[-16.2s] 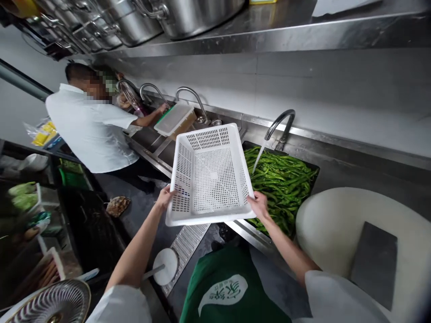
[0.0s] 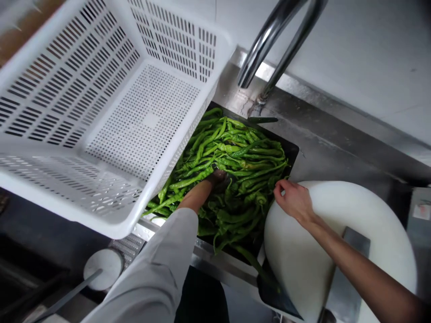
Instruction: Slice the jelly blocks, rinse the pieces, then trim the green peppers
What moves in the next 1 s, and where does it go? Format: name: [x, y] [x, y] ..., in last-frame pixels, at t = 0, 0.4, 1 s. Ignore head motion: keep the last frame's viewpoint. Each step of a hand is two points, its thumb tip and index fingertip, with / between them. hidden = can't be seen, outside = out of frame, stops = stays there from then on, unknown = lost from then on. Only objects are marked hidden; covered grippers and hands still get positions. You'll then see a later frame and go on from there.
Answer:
right hand: [277, 187]/[276, 190] [275, 186]/[273, 189] outside

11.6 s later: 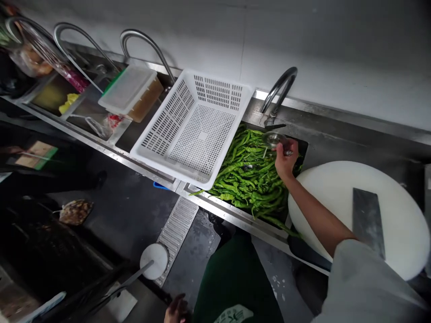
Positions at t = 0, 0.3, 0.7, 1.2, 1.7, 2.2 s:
round metal sink drain stopper: [274, 141] [291, 133] [300, 150] [313, 154] [256, 197] [233, 210]
metal vegetable peeler: hidden hidden [302, 182] [337, 188] [377, 160] hidden
right hand: [279, 144]/[282, 142] [294, 134]/[298, 141] [304, 146]/[314, 151] [322, 152]/[321, 155] [361, 156]/[339, 157] unknown

